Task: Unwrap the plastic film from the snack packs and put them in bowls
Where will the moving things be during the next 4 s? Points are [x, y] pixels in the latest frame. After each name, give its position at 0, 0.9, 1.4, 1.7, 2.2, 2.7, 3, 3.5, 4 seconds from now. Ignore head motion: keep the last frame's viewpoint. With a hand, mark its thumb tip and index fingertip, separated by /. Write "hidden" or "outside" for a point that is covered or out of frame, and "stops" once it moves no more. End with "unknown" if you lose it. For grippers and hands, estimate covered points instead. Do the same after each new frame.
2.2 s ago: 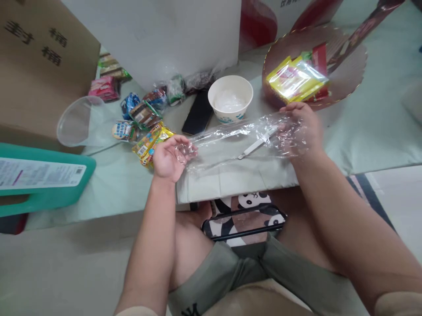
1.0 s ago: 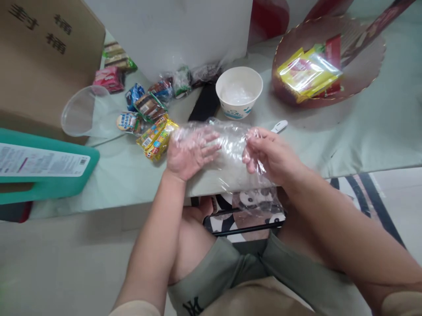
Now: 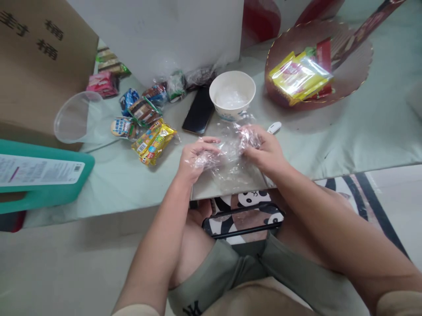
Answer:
clear plastic film: [226, 151] [227, 164] [229, 146] [234, 139] [248, 135] [248, 130] [240, 131] [227, 81] hidden
left hand: [220, 154]/[218, 153] [191, 135]/[203, 138] [218, 143]/[210, 135] [221, 141]/[216, 138] [238, 138]/[228, 128] [239, 140]/[232, 130] [238, 134]/[235, 133] [226, 91]/[227, 85] [228, 111]/[233, 107]
right hand: [237, 146]/[241, 138] [240, 141]/[246, 135] [237, 144]/[248, 146] [245, 134]/[252, 133] [263, 140]/[268, 135] [255, 143]/[266, 143] [258, 135]/[255, 134] [250, 121]/[248, 124] [252, 115]/[249, 120]

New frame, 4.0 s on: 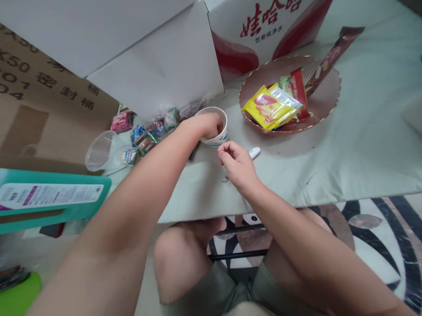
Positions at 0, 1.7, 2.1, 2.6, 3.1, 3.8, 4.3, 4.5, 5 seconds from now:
clear plastic film: [191, 109] [191, 162] [206, 172] [210, 162] [203, 160] [216, 159] [196, 149] [213, 160] [231, 176]
dark brown snack packs: [191, 110] [193, 162] [205, 172] [208, 163] [200, 161] [211, 160] [192, 151] [208, 162] [227, 178]
white utility knife: [251, 155] [251, 155] [251, 155] [251, 155] [232, 172] [214, 166] [217, 170] [240, 158] [233, 162]
left hand: [214, 139]/[218, 136] [188, 170]/[190, 155] [179, 166]/[195, 155] [206, 176]/[200, 157] [190, 163]/[187, 157] [207, 163]/[199, 155] [179, 154]/[176, 155] [204, 164]/[195, 162] [224, 184]/[224, 171]
right hand: [219, 153]/[219, 155] [196, 189]/[198, 150] [202, 186]/[202, 185] [208, 176]/[214, 178] [229, 170]/[223, 161] [214, 173]/[218, 178] [221, 175]/[228, 183] [241, 162]/[243, 162] [237, 177]/[227, 165]

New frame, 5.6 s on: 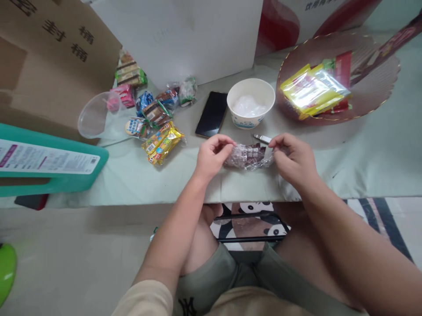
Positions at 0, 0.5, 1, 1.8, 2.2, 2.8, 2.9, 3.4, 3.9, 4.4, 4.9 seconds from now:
clear plastic film: [249, 156] [255, 160] [239, 151] [244, 149] [244, 151] [244, 139] [237, 141] [235, 140] [231, 149] [237, 145] [228, 165]
dark brown snack packs: [249, 156] [254, 160] [245, 151] [246, 150] [245, 151] [245, 154] [245, 154] [232, 158] [234, 154] [231, 150] [237, 153]
left hand: [233, 144]/[231, 144] [247, 148]/[250, 153] [200, 139]/[203, 139] [221, 155]/[222, 153] [217, 152]/[218, 155] [213, 125]/[209, 133] [209, 122]/[206, 131] [194, 117]/[192, 128] [193, 122]/[191, 130] [208, 123]/[205, 133] [183, 118]/[184, 128]
right hand: [275, 153]/[268, 150] [274, 152]/[268, 150] [283, 144]/[280, 139] [279, 145]/[277, 147] [266, 153]/[266, 151] [286, 112]/[281, 111] [293, 105]/[287, 100] [236, 161]/[225, 160] [241, 169]/[233, 169] [227, 163]/[223, 164] [242, 198]/[243, 193]

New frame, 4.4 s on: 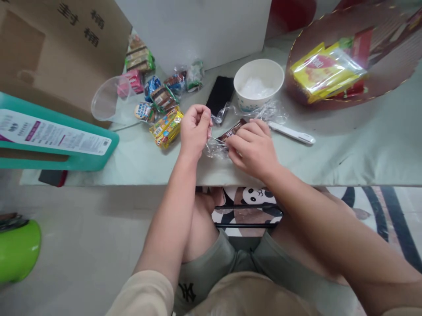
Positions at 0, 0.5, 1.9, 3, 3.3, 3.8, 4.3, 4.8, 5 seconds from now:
clear plastic film: [241, 127] [231, 148] [229, 144] [249, 147] [254, 147] [241, 144] [220, 160] [240, 140] [241, 136]
dark brown snack packs: [234, 133] [240, 137] [245, 139] [369, 69] [371, 82] [355, 88] stops
left hand: [212, 103]/[209, 115] [188, 99]/[189, 110] [210, 138]/[206, 141] [208, 116]/[203, 141] [218, 116]/[211, 141] [209, 124]/[204, 141] [189, 136]/[193, 151] [209, 117]/[202, 116] [213, 114]/[206, 114]
right hand: [229, 145]/[226, 146] [243, 179]/[245, 177] [243, 142]/[244, 133] [367, 87]/[392, 60] [380, 94]/[384, 75] [368, 95]/[393, 61] [241, 127]/[240, 125] [274, 128]/[268, 117] [276, 121]/[269, 118]

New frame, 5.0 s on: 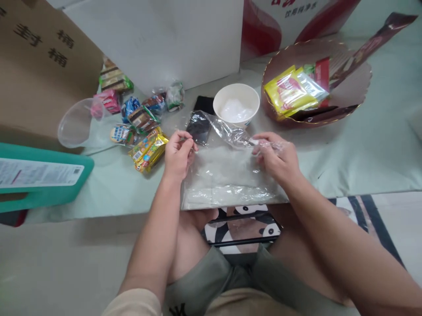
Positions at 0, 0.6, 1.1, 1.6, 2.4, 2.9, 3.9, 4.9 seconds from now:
clear plastic film: [226, 160] [225, 155] [218, 146] [219, 151] [232, 154] [228, 151] [219, 158] [220, 157]
left hand: [196, 139]/[188, 139] [192, 140]/[187, 142] [175, 134]/[176, 137] [186, 140]/[181, 136] [192, 146]/[187, 147] [178, 141]/[178, 150] [192, 144]/[189, 150] [189, 148]/[182, 136]
right hand: [258, 143]/[252, 140] [263, 143]/[265, 139] [257, 137]/[256, 142] [255, 139]/[254, 132] [275, 140]/[275, 132] [278, 140]/[285, 138] [243, 153]/[237, 141] [252, 174]/[248, 178]

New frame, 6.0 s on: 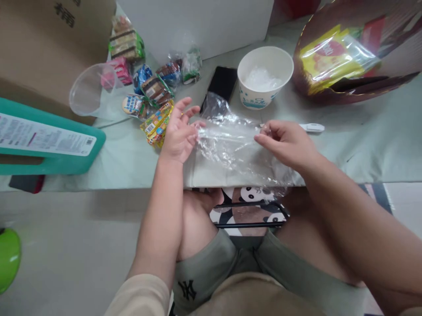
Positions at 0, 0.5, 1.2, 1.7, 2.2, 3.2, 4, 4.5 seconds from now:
clear plastic film: [236, 147] [243, 134] [250, 121] [251, 145] [245, 135] [248, 130] [252, 122] [252, 128]
left hand: [200, 121]/[192, 104] [238, 125]/[232, 112] [235, 124]/[235, 119] [231, 121]/[233, 128] [231, 127]/[228, 113] [231, 112]/[226, 118] [238, 121]/[231, 117] [258, 125]/[245, 122]
right hand: [251, 137]/[266, 143] [250, 138]/[257, 132] [263, 121]/[259, 116] [275, 109]/[271, 120] [256, 130]/[264, 116] [271, 115]/[272, 119] [257, 131]/[269, 131] [252, 132]/[261, 122]

